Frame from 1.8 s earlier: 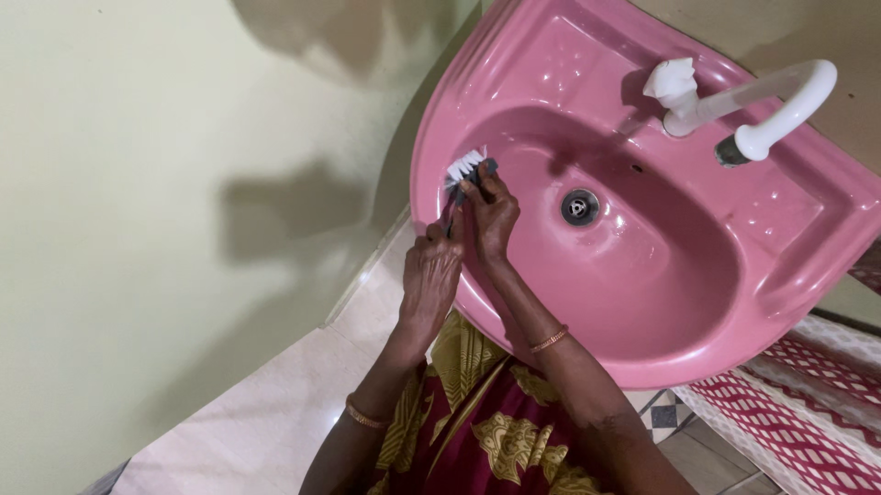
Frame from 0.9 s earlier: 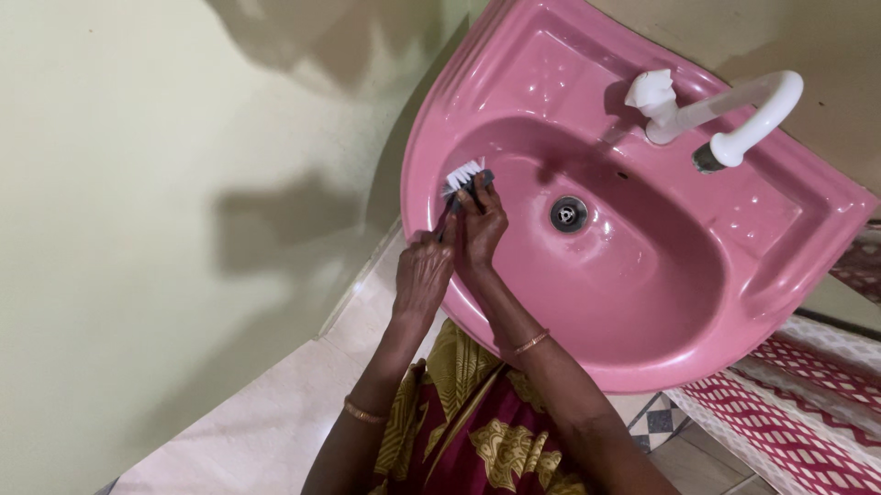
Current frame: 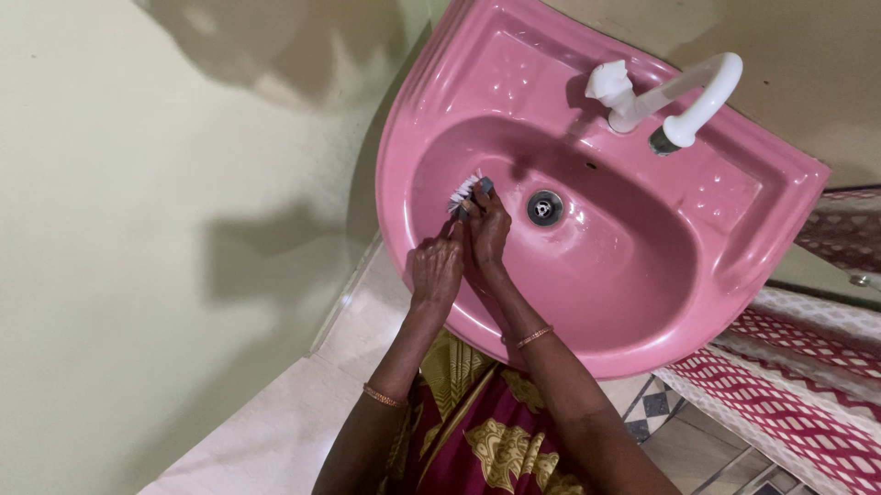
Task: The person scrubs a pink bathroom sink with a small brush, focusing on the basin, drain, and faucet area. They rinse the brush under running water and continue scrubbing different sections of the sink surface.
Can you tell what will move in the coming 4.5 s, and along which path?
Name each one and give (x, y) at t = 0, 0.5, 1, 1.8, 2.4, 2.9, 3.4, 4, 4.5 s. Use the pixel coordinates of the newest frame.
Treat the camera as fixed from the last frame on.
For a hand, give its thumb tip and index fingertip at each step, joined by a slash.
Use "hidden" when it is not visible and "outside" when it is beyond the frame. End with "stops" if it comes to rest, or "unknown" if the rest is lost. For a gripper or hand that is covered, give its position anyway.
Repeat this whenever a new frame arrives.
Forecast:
grey scrub brush with white bristles: (465, 199) (485, 199) (511, 204) (483, 197) (464, 205) (487, 227) (480, 242) (476, 230) (471, 236)
left hand: (448, 241)/(452, 219) (469, 248)/(470, 243) (497, 254)/(497, 229) (479, 244)/(477, 229) (464, 263)/(462, 233) (483, 262)/(481, 248) (477, 273)/(476, 262) (463, 253)/(462, 245) (467, 264)/(463, 264)
right hand: (470, 201)/(478, 180) (488, 198)/(498, 180) (513, 205)/(520, 186) (486, 197)/(494, 178) (465, 204)/(470, 186) (495, 228)/(494, 210) (486, 235)/(486, 229) (482, 220)/(476, 228) (481, 224)/(473, 234)

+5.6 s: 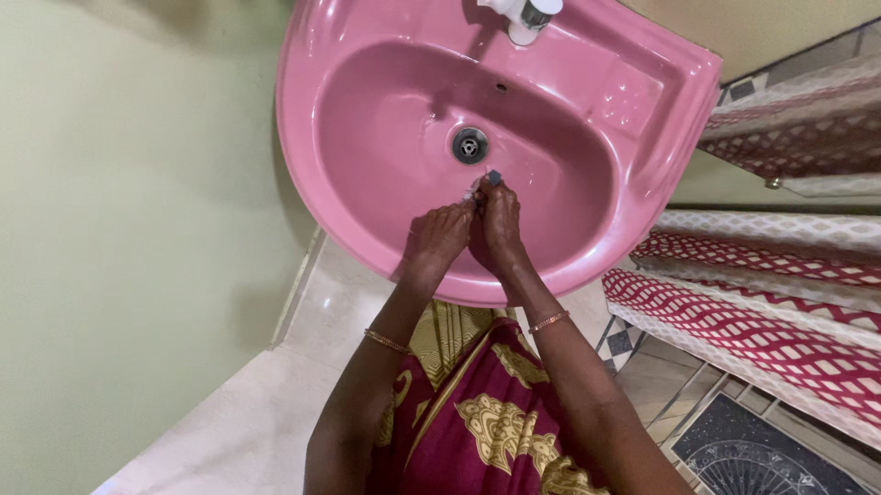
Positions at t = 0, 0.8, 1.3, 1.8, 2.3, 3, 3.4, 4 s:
grey scrub brush with white bristles: (479, 194) (525, 176) (531, 177) (533, 187) (534, 199) (500, 216) (467, 228) (434, 231)
left hand: (462, 216)/(465, 211) (499, 210)/(500, 205) (503, 222)/(507, 205) (510, 218)/(508, 215) (510, 232)/(512, 223) (495, 231)/(495, 224) (465, 249)/(461, 253) (434, 259)/(436, 266)
right hand: (478, 201)/(479, 185) (538, 152)/(520, 164) (543, 157)/(527, 167) (512, 213)/(526, 193) (519, 221)/(533, 190) (497, 227)/(502, 223) (468, 239)/(466, 237) (446, 223)/(436, 238)

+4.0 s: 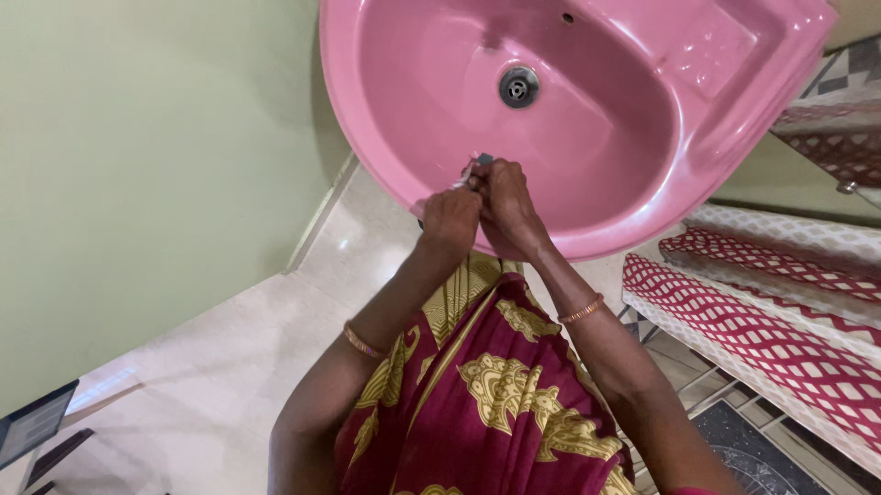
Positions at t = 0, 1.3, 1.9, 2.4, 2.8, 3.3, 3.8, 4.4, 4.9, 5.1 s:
grey scrub brush with white bristles: (471, 175) (413, 134) (404, 114) (381, 94) (381, 80) (377, 57) (368, 54) (360, 31) (344, 22) (348, 17)
left hand: (466, 206)/(465, 214) (415, 207)/(409, 189) (403, 191)/(394, 157) (386, 194)/(375, 131) (376, 170)/(368, 110) (368, 143)/(364, 87) (362, 146)/(354, 93) (363, 127)/(353, 80) (354, 115)/(344, 69) (356, 112)/(343, 64)
right hand: (486, 168)/(473, 182) (416, 145)/(410, 129) (405, 128)/(407, 102) (385, 113)/(384, 85) (380, 100)/(383, 69) (370, 74)/(376, 38) (358, 80)/(355, 33) (364, 63)/(348, 9) (344, 33)/(330, 6) (359, 52)/(346, 2)

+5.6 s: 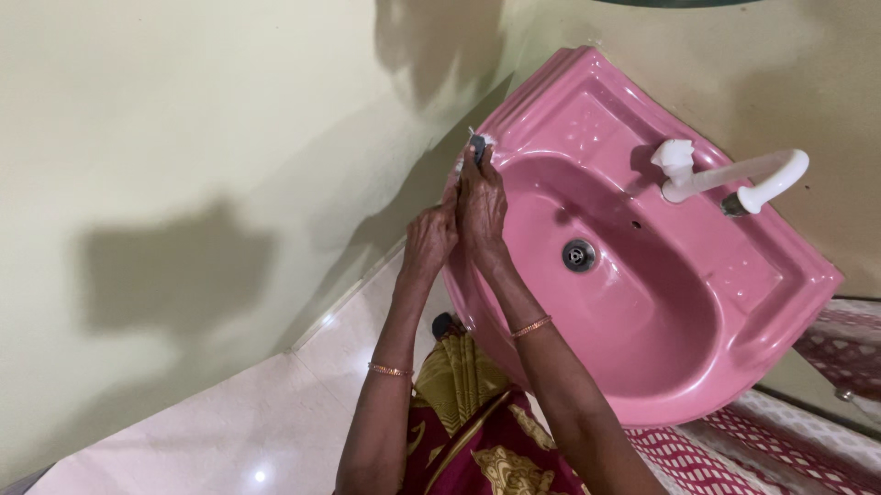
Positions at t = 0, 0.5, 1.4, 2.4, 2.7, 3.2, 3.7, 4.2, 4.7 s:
grey scrub brush with white bristles: (469, 161) (479, 169) (475, 166) (472, 174) (472, 173) (467, 185) (461, 193) (458, 211) (469, 221)
left hand: (443, 216)/(451, 193) (454, 221)/(460, 190) (453, 215)/(457, 187) (451, 229)/(454, 198) (452, 231)/(454, 197) (454, 241)/(454, 211) (454, 249)/(450, 219) (453, 269)/(448, 237) (464, 281)/(457, 249)
right hand: (468, 174)/(470, 148) (485, 170)/(467, 166) (476, 157)/(459, 166) (477, 175)/(467, 166) (476, 168)/(456, 168) (472, 190)/(456, 185) (466, 196)/(449, 202) (461, 216)/(449, 210) (473, 236)/(466, 217)

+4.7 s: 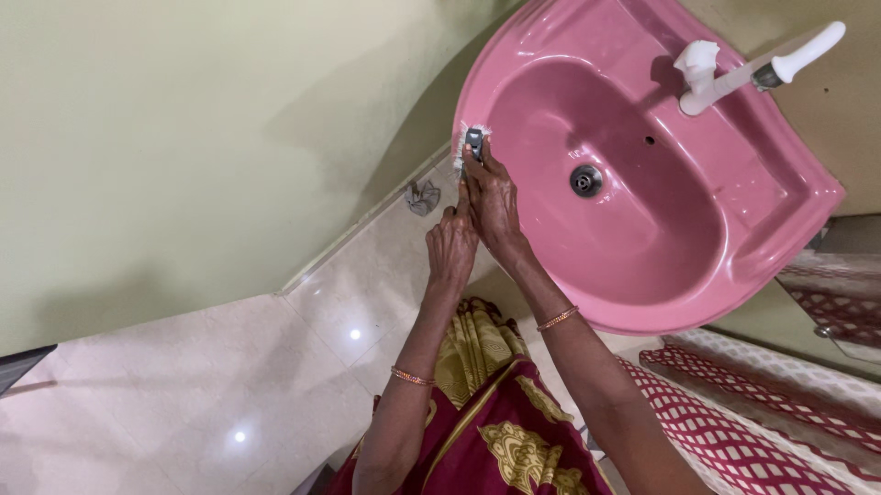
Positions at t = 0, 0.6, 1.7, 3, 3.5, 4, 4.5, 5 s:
grey scrub brush with white bristles: (471, 153) (469, 176) (486, 211) (481, 201) (477, 209) (477, 211) (480, 219) (500, 238)
left hand: (463, 219)/(456, 183) (458, 241)/(455, 207) (462, 271)/(463, 235) (493, 260)/(481, 234) (482, 273)/(476, 243) (471, 276)/(471, 248) (466, 290)/(468, 257) (481, 300)/(483, 266)
right hand: (474, 168)/(467, 147) (470, 207)/(465, 174) (480, 238)/(483, 205) (489, 215)/(487, 185) (488, 228)/(478, 196) (482, 227)/(474, 195) (480, 241)/(478, 209) (498, 264)/(500, 229)

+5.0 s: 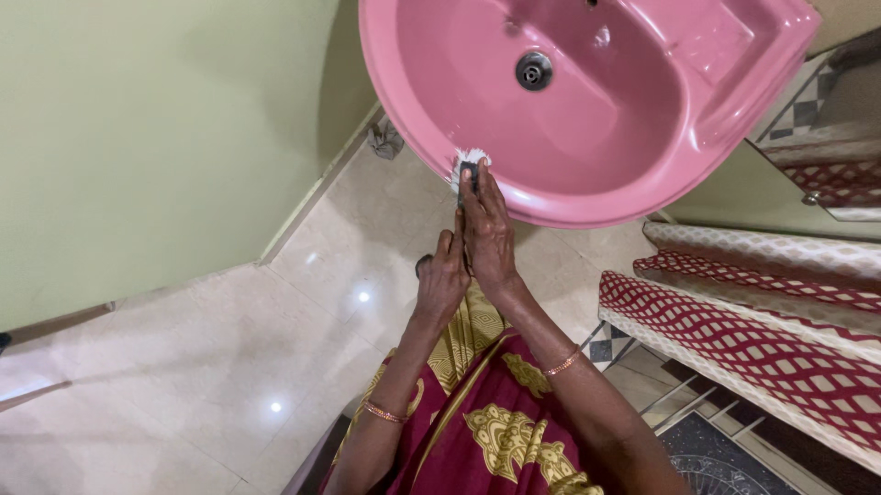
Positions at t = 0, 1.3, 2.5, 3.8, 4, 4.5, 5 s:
grey scrub brush with white bristles: (468, 182) (473, 171) (389, 134) (380, 50) (378, 29) (382, 16) outside
left hand: (460, 251)/(456, 215) (464, 245)/(461, 204) (407, 205)/(394, 165) (383, 127)/(376, 84) (379, 106)/(373, 63) (377, 90)/(369, 49) (378, 68)/(372, 27)
right hand: (470, 210)/(464, 172) (475, 194)/(469, 158) (396, 138)/(377, 113) (393, 40)/(376, 16) (384, 16)/(372, 16) (379, 20)/outside (386, 10)/outside

